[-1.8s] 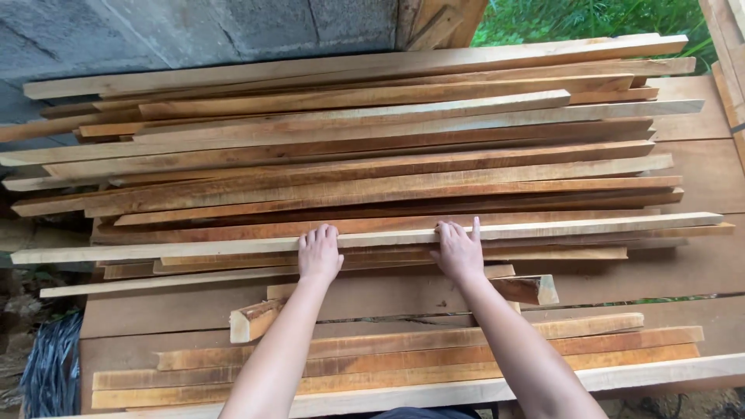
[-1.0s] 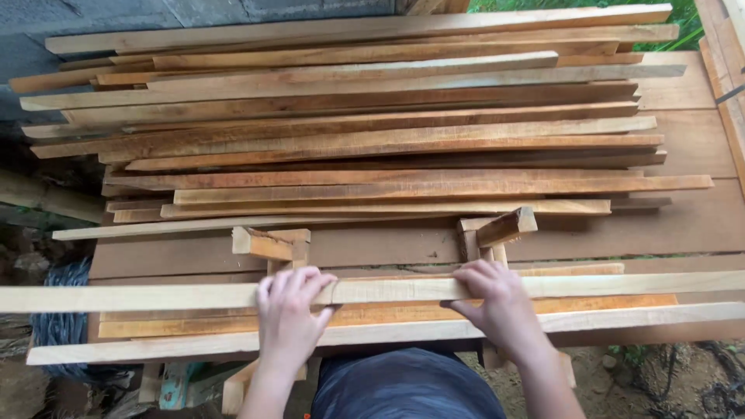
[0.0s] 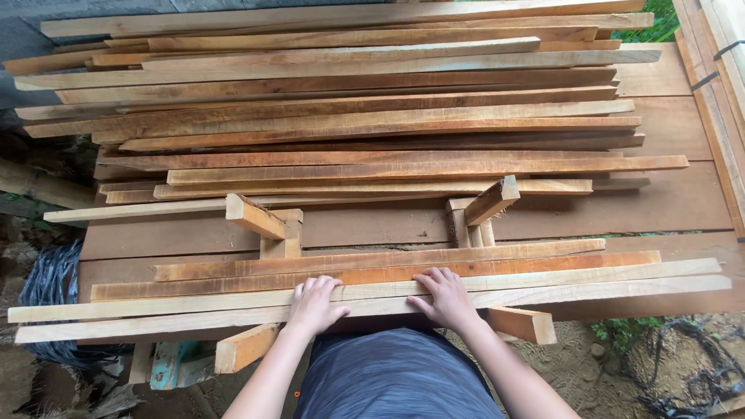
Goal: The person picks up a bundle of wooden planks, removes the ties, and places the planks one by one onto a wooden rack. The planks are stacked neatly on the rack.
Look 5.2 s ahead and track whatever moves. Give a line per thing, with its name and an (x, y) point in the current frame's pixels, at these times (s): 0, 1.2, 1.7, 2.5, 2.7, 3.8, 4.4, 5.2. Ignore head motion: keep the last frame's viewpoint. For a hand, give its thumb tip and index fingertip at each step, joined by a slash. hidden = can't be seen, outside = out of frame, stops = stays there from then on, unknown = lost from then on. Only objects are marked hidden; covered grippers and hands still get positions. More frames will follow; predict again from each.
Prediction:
left hand: (345, 312)/(340, 286) (349, 312)/(340, 283) (347, 311)/(341, 283) (343, 311)/(338, 287) (344, 314)/(336, 283) (346, 311)/(341, 283) (356, 315)/(352, 281) (368, 314)/(359, 283)
right hand: (411, 299)/(415, 279) (404, 300)/(406, 282) (401, 289)/(405, 278) (397, 297)/(402, 283) (392, 301)/(400, 287) (394, 292)/(394, 281) (390, 294)/(391, 280) (390, 300)/(392, 285)

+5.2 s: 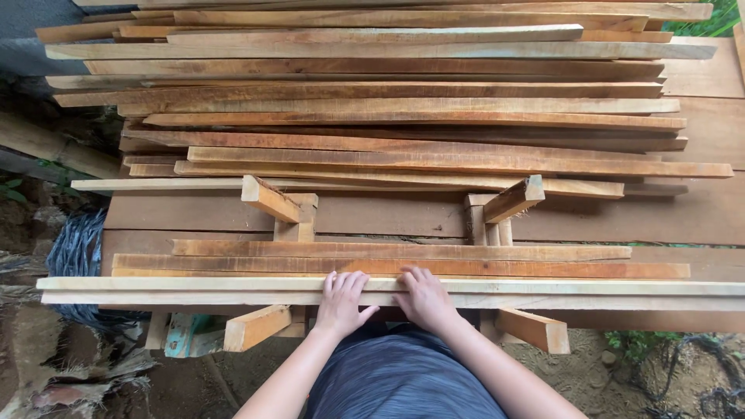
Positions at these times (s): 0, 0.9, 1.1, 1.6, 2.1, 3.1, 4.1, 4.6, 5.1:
long pale plank with grey stains: (378, 50) (378, 50) (378, 50) (378, 50) (378, 50) (378, 91) (386, 270) (382, 268) (390, 276)
shorter pale plank: (375, 36) (375, 36) (375, 36) (375, 36) (369, 38) (378, 121) stops
left hand: (374, 310)/(367, 278) (374, 314)/(367, 284) (375, 308)/(365, 284) (398, 204)/(390, 202) (332, 72)/(326, 40) (315, 106)/(314, 96) (335, 286)/(327, 262) (345, 280)/(343, 261) (368, 294)/(356, 260)
right hand: (398, 298)/(400, 283) (393, 268)/(399, 250) (392, 257)/(406, 255) (400, 187)/(406, 181) (437, 74)/(439, 32) (440, 102)/(443, 88) (454, 285)/(467, 263) (439, 281)/(444, 263) (431, 280)/(441, 261)

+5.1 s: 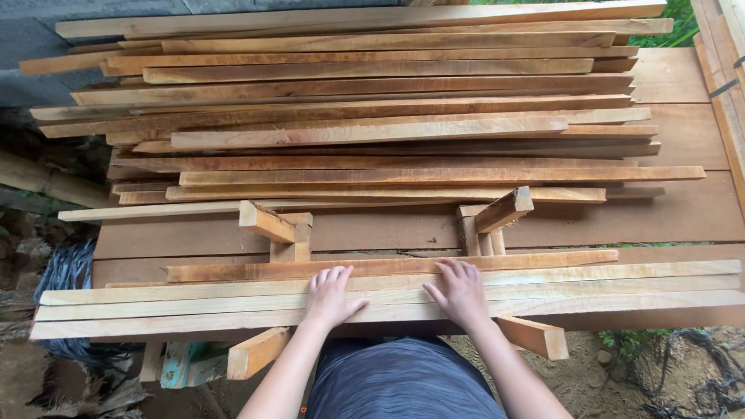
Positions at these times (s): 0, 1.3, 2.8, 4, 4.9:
left hand: (365, 302)/(352, 270) (368, 303)/(356, 270) (360, 302)/(356, 276) (378, 323)/(360, 273) (319, 19)/(310, 7)
right hand: (426, 285)/(434, 266) (413, 286)/(418, 271) (402, 279)/(405, 274) (370, 277)/(398, 270) (449, 21)/(463, 2)

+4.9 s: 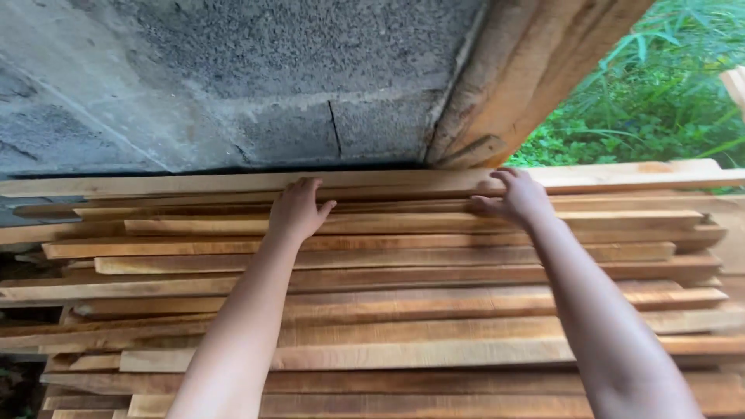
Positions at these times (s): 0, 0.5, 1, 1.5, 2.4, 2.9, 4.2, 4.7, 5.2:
long light tan plank: (372, 182) (394, 176) (401, 174) (412, 246) outside outside outside outside outside
long pale pinkish plank: (407, 192) (420, 187) (427, 187) (431, 266) (396, 397) stops
left hand: (329, 202)/(318, 184) (337, 193)/(323, 166) (321, 202)/(310, 158) (344, 282)/(340, 231) outside outside outside outside outside
right hand: (479, 200)/(493, 176) (483, 187)/(493, 156) (500, 189)/(511, 146) (573, 286)/(586, 241) outside outside outside outside outside

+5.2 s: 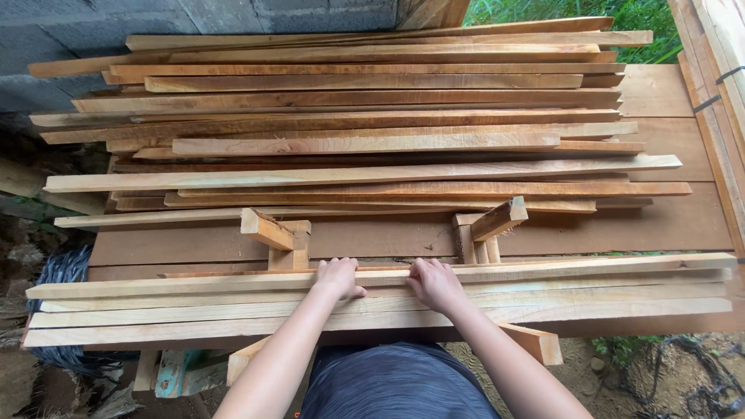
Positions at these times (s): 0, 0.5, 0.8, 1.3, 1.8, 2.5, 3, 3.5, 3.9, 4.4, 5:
long light tan plank: (381, 277) (384, 272) (383, 273) (388, 273) (389, 299) (393, 312) (385, 316) (377, 315) (385, 315) (389, 324) (378, 327)
left hand: (363, 293)/(355, 271) (365, 294)/(355, 267) (364, 291)/(356, 270) (364, 291)/(358, 267) (364, 312)/(352, 301) (370, 325)/(363, 311) (366, 329)/(367, 310) (366, 329)/(367, 310) (364, 324)/(368, 310) (375, 319)/(369, 314) (394, 227)/(382, 218)
right hand: (411, 283)/(415, 276) (405, 277)/(400, 264) (399, 280)/(400, 266) (399, 283)/(401, 266) (407, 308)/(410, 289) (413, 320)/(416, 306) (407, 328)/(404, 308) (385, 310)/(403, 278) (384, 295)/(394, 278) (375, 274)/(403, 279) (399, 200)/(401, 196)

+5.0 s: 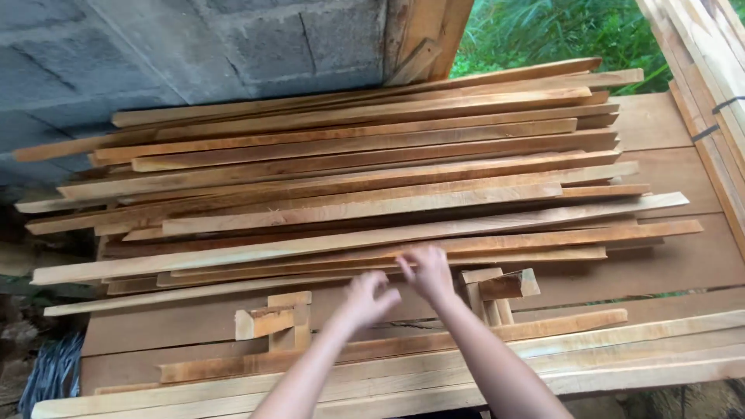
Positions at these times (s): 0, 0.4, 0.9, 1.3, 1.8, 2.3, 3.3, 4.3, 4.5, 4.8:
long pale pinkish plank: (367, 237) (377, 240) (393, 263) (400, 380) (391, 353) stops
left hand: (397, 299)/(384, 287) (354, 253)/(348, 237) (353, 283)/(341, 255) (374, 394)/(360, 365) (368, 364)/(364, 344) (373, 372)/(366, 344) stops
right hand: (400, 266)/(402, 261) (421, 246)/(428, 228) (445, 278)/(452, 241) (430, 388)/(435, 354) (419, 361)/(420, 338) (412, 360)/(418, 340) (412, 361)/(418, 339) (410, 368)/(417, 340) (410, 365)/(418, 339) (410, 362)/(416, 339)

